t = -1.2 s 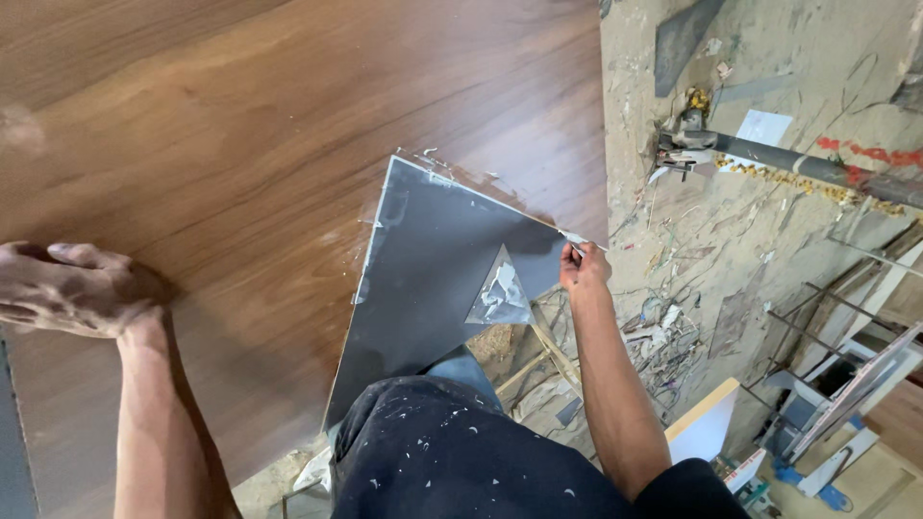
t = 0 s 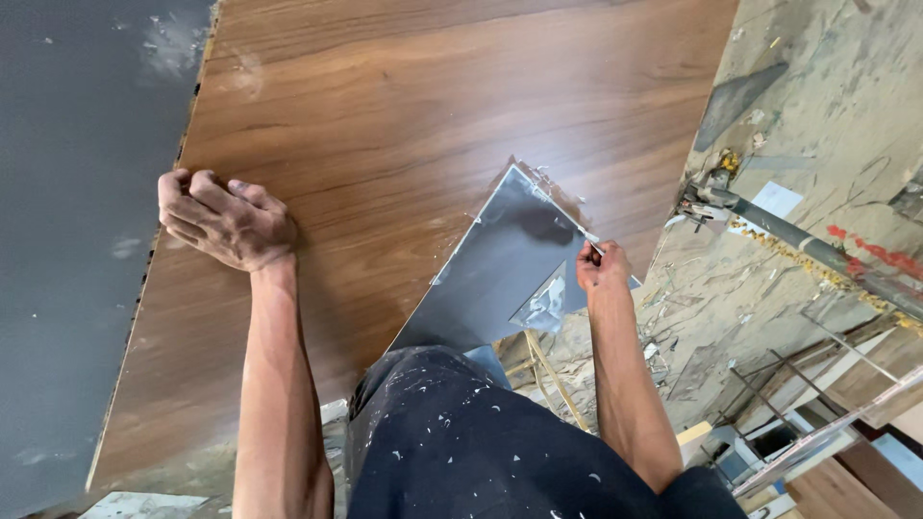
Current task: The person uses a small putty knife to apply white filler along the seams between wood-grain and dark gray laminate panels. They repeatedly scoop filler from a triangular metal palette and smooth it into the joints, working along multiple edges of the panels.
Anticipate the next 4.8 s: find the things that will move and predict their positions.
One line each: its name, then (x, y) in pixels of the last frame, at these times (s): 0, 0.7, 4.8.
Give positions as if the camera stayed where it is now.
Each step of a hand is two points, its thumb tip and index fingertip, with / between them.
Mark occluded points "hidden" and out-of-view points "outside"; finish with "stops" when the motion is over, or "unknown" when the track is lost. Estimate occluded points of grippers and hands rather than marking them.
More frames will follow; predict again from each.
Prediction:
small white putty knife: (590, 239) (560, 207) (421, 295)
left hand: (231, 195)/(212, 179) (237, 182)/(212, 169) (295, 307)/(280, 310)
right hand: (597, 226)/(603, 232) (568, 193)/(573, 195) (433, 298)/(411, 299)

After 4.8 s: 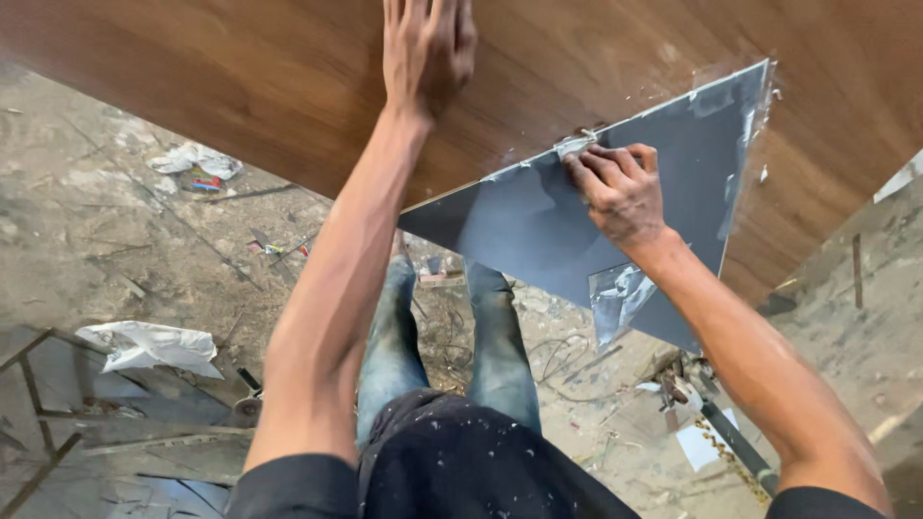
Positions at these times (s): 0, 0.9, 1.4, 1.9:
small white putty knife: (574, 147) (595, 139) (593, 178) (687, 306)
left hand: (465, 29)/(458, 8) (522, 377)/(505, 356) (490, 329)/(478, 320) (438, 342)/(453, 323)
right hand: (579, 163)/(562, 142) (591, 142)/(582, 146) (590, 174)/(580, 180) (701, 292)/(711, 286)

